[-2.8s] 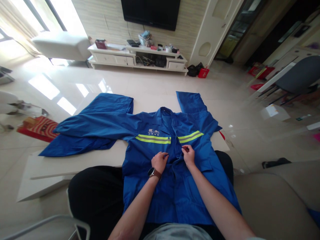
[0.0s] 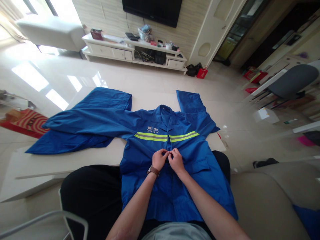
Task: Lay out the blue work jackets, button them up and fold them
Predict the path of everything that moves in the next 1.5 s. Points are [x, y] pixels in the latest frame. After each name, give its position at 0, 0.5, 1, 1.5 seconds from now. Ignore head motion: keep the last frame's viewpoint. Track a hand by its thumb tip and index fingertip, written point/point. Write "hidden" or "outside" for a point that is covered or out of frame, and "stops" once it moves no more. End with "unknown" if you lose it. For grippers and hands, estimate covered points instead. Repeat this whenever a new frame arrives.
right hand: [170, 153]/[168, 156] [170, 153]/[169, 154] [174, 148]/[174, 150] [174, 148]/[175, 148]

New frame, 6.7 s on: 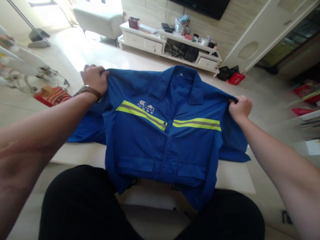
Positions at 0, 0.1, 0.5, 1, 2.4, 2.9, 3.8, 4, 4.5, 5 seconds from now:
left hand: [108, 72]/[106, 75] [115, 71]/[112, 71] [158, 136]/[159, 136] [158, 145]/[165, 138] [163, 138]/[167, 132] [168, 126]/[169, 125] stops
right hand: [230, 101]/[230, 101] [226, 101]/[227, 98] [168, 132]/[169, 127] [167, 139]/[169, 135] [174, 139]/[173, 141] [173, 140]/[172, 140] [171, 129]/[171, 128] [172, 127]/[170, 125] [170, 129]/[168, 126] [170, 127]/[167, 126]

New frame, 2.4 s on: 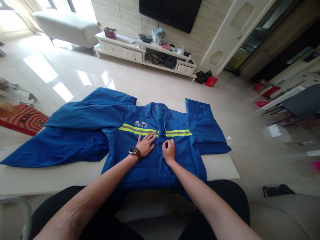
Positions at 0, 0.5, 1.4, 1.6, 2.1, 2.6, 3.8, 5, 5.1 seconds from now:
left hand: [154, 144]/[158, 137] [158, 131]/[158, 130] [157, 131]/[157, 132] [157, 132]/[157, 132] [156, 132]/[157, 132] [156, 131]/[157, 132] [158, 131]/[156, 130] [155, 133]/[157, 130] [155, 132]/[157, 130]
right hand: [165, 143]/[164, 145] [164, 144]/[164, 145] [161, 133]/[161, 132] [162, 132]/[160, 130] [160, 133]/[158, 132] stops

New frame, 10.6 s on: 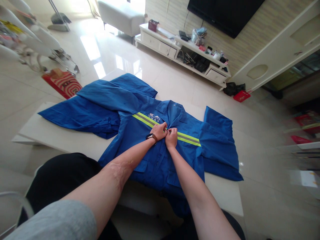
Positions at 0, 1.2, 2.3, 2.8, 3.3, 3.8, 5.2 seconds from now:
left hand: [166, 130]/[167, 129] [168, 130]/[166, 132] [167, 129]/[166, 131] [166, 128]/[165, 131] [166, 130]/[167, 128] [150, 132]/[153, 124] [149, 132]/[152, 123]
right hand: [169, 131]/[168, 131] [171, 131]/[170, 131] [172, 131]/[170, 131] [167, 133]/[168, 129] [162, 142]/[162, 133] [162, 141]/[162, 132] [159, 108]/[161, 105]

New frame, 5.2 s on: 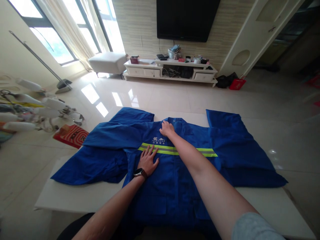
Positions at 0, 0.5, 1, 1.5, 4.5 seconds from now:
right hand: [161, 129]/[162, 125] [184, 131]/[183, 127] [193, 147]/[190, 140] [244, 210]/[234, 196] [219, 162]/[216, 156]

